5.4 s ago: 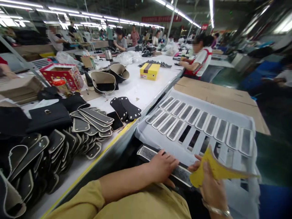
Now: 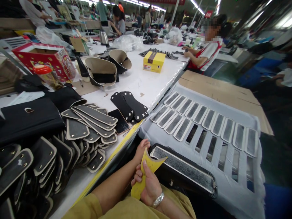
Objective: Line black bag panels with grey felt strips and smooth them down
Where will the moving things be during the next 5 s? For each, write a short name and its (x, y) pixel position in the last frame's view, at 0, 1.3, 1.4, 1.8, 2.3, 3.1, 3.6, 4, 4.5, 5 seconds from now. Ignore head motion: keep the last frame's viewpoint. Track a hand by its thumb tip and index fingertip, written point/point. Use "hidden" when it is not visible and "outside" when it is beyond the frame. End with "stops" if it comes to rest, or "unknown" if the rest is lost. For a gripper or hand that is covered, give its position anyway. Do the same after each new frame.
yellow plastic scraper: (147, 170) (148, 177) (149, 176) (152, 176) (151, 177) (152, 179) (165, 179) (213, 167) hidden hidden
black bag with grey felt strip: (182, 170) (184, 178) (184, 179) (186, 180) (186, 181) (185, 181) (185, 180) (182, 180) (168, 178) (177, 176)
left hand: (147, 140)/(149, 138) (145, 144)/(159, 150) (145, 145)/(159, 151) (148, 145)/(159, 150) (149, 145)/(159, 150) (145, 145)/(159, 150) (141, 150)/(154, 148) (163, 164)/(150, 150) (157, 154)/(151, 136) (169, 154)/(165, 140)
right hand: (144, 158)/(139, 167) (144, 166)/(139, 178) (145, 167)/(140, 179) (146, 166)/(142, 179) (146, 166)/(141, 178) (145, 176)/(141, 186) (168, 169)/(159, 182) (205, 161)/(204, 167) unknown

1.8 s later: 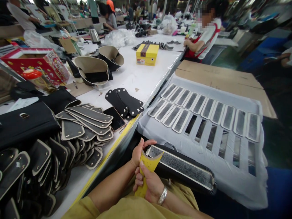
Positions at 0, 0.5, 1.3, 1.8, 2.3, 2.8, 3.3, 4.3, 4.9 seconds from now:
yellow plastic scraper: (147, 168) (147, 169) (147, 171) (158, 169) (208, 154) hidden hidden (157, 129) (157, 129)
black bag with grey felt strip: (181, 169) (181, 170) (181, 171) (180, 169) (178, 170) (165, 169) (173, 166) (165, 153) (166, 152)
left hand: (143, 139)/(154, 143) (144, 139)/(155, 143) (140, 139)/(155, 143) (136, 144)/(149, 141) (159, 156)/(146, 143) (152, 147)/(146, 130) (164, 146)/(160, 133) (142, 126)/(152, 125) (146, 131)/(153, 130)
right hand: (141, 159)/(138, 171) (141, 159)/(137, 171) (139, 168)/(137, 178) (161, 159)/(153, 173) (200, 149)/(200, 156) unknown

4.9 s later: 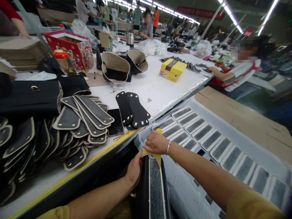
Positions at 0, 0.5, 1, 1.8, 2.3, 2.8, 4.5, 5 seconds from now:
yellow plastic scraper: (154, 152) (161, 155) (166, 159) (134, 163) (144, 159) (145, 162) (143, 150) (147, 148)
black bag with grey felt strip: (154, 189) (154, 188) (153, 192) (153, 197) (154, 191) (155, 191) (158, 194) (161, 197)
left hand: (141, 151)/(149, 152) (148, 154)/(152, 152) (149, 157)/(152, 152) (144, 158)/(141, 162) (148, 149)/(143, 152) (150, 149)/(143, 153) (140, 156)/(147, 153) (151, 162)/(156, 157)
right hand: (143, 147)/(149, 146) (155, 144)/(160, 152) (163, 149)/(163, 158) (159, 156)/(159, 159) (155, 146)/(152, 147) (151, 147)/(151, 152) (153, 149)/(150, 151) (159, 151)/(155, 153)

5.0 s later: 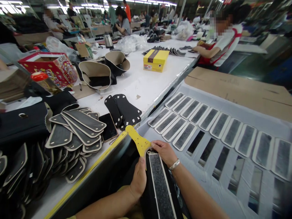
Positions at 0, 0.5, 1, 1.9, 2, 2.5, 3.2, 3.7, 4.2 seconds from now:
yellow plastic scraper: (140, 143) (140, 149) (139, 148) (141, 148) (141, 147) (142, 148) (144, 146) (151, 145) (169, 140)
black bag with grey felt strip: (159, 186) (160, 188) (160, 186) (161, 180) (162, 180) (162, 180) (161, 182) (162, 185) (161, 189)
left hand: (143, 155)/(150, 150) (134, 150)/(148, 147) (144, 148)/(151, 151) (146, 147)/(150, 149) (147, 147)/(151, 149) (149, 147)/(153, 149) (150, 146)/(154, 148) (154, 148)/(157, 150) (148, 147)/(156, 151)
right hand: (152, 143)/(150, 146) (150, 146)/(149, 149) (149, 147)/(151, 148) (124, 148)/(128, 147) (125, 149)/(128, 148) (127, 150)/(130, 149) (129, 143)/(133, 144) (137, 137)/(141, 140) (167, 123)/(168, 127)

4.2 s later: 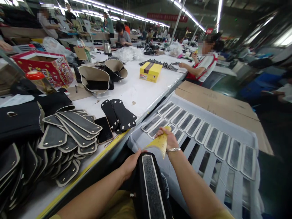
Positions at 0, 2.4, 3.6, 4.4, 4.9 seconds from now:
yellow plastic scraper: (160, 142) outside (182, 190) (140, 181) (140, 143)
black bag with grey felt strip: (152, 186) (156, 189) (153, 183) (135, 184) (143, 182)
left hand: (142, 149)/(148, 152) (149, 157)/(144, 156) (132, 189)/(140, 162) (119, 167)/(126, 159) (121, 163)/(127, 155)
right hand: (159, 128)/(159, 131) (177, 199)/(173, 191) (174, 199)/(172, 172) (139, 182)/(142, 183) (124, 157)/(132, 154)

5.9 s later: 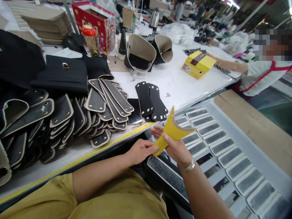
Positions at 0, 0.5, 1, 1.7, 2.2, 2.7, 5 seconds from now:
yellow plastic scraper: (171, 131) (157, 127) (156, 141) (162, 138) (169, 142) (146, 144) (252, 218)
black bag with grey felt strip: (170, 181) (166, 175) (167, 179) (162, 183) (160, 184) (159, 187) (180, 189)
left hand: (158, 146)/(157, 153) (152, 147)/(154, 153) (152, 154)/(156, 156) (147, 159)/(151, 150) (138, 151)/(148, 149) (138, 147)/(147, 127) (154, 159)/(158, 153)
right hand: (164, 133)/(158, 131) (151, 127)/(148, 132) (145, 145)/(142, 146) (154, 135)/(152, 139) (160, 136)/(156, 140) (138, 146)/(137, 144) (233, 201)/(238, 208)

